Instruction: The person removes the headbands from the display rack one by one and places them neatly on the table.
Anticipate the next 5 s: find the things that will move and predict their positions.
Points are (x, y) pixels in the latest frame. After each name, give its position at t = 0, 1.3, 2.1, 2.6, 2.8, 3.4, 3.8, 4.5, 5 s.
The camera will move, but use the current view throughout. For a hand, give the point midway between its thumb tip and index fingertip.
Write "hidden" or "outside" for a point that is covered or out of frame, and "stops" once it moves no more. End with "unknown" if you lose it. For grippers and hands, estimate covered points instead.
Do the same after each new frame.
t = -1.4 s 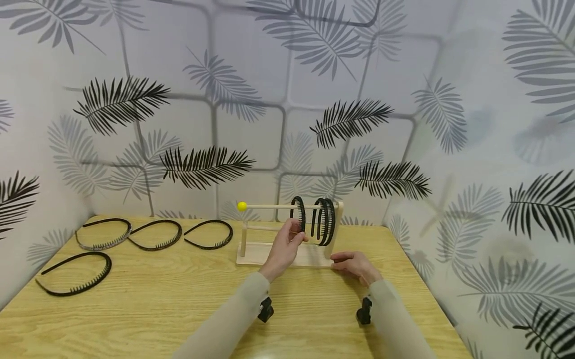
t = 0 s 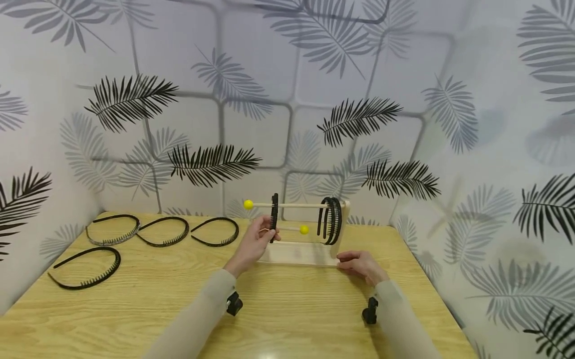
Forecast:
black toothed headband: (274, 216) (249, 217) (232, 227) (222, 243) (217, 244) (203, 259) (190, 264) (166, 265) (157, 266)
left hand: (278, 222) (254, 222) (243, 235) (235, 249) (232, 251) (216, 264) (207, 267) (185, 269) (177, 270)

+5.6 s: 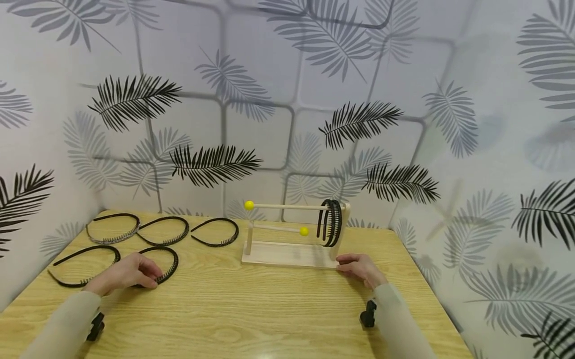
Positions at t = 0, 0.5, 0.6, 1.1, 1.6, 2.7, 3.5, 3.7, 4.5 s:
left hand: (172, 272) (172, 271) (173, 267) (190, 248) (212, 238) (236, 228) (249, 224) (253, 224) (275, 226)

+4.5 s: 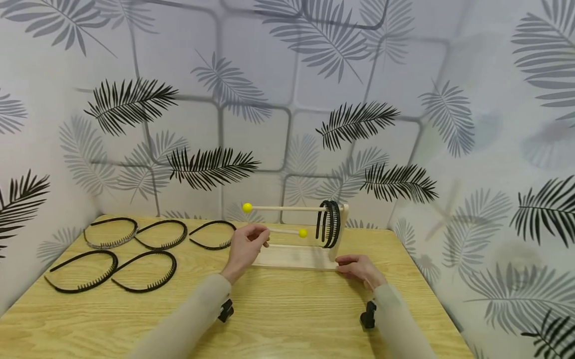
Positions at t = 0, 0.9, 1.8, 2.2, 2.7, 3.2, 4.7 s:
black toothed headband: (325, 223) (325, 223) (325, 223) (325, 223) (326, 222) (322, 222) (284, 222)
left hand: (273, 228) (299, 231) (321, 229) (329, 225) (331, 222) (327, 224) (288, 218)

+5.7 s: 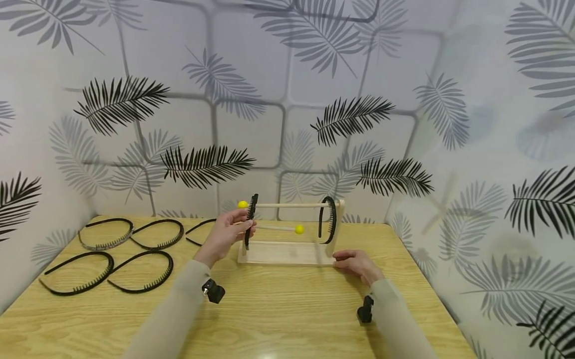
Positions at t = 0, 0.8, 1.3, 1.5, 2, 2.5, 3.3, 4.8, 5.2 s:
black toothed headband: (251, 220) (236, 216) (226, 228) (224, 236) (224, 249) (216, 262) (207, 271) stops
left hand: (256, 212) (250, 216) (244, 224) (243, 232) (238, 255) (229, 268) (211, 282) (243, 243) (247, 239)

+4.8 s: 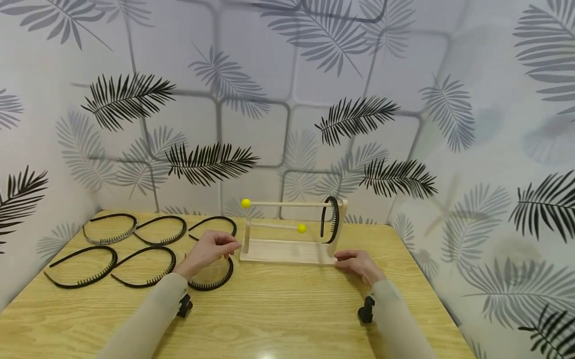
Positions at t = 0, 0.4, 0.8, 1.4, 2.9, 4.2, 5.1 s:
black toothed headband: (331, 219) (331, 219) (331, 219) (331, 219) (331, 219) (320, 219) (297, 221)
left hand: (245, 241) (250, 237) (264, 237) (283, 234) (322, 224) (323, 220) (303, 218)

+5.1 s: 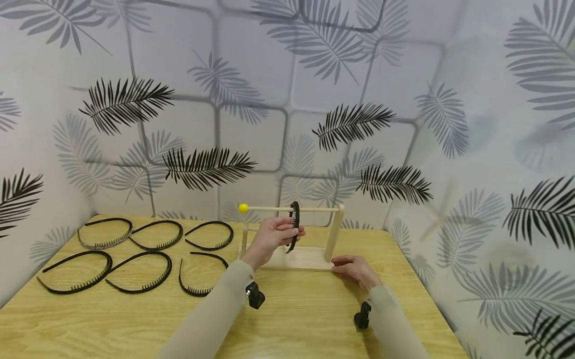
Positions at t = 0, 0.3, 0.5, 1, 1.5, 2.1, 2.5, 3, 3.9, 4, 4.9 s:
black toothed headband: (295, 225) (285, 225) (280, 224) (266, 222) (257, 223) (236, 216) (228, 217) (220, 219) (228, 235) (230, 238) (249, 265)
left hand: (300, 222) (292, 221) (286, 220) (272, 219) (263, 217) (250, 217) (244, 218) (243, 225) (250, 243) (251, 247) (262, 277)

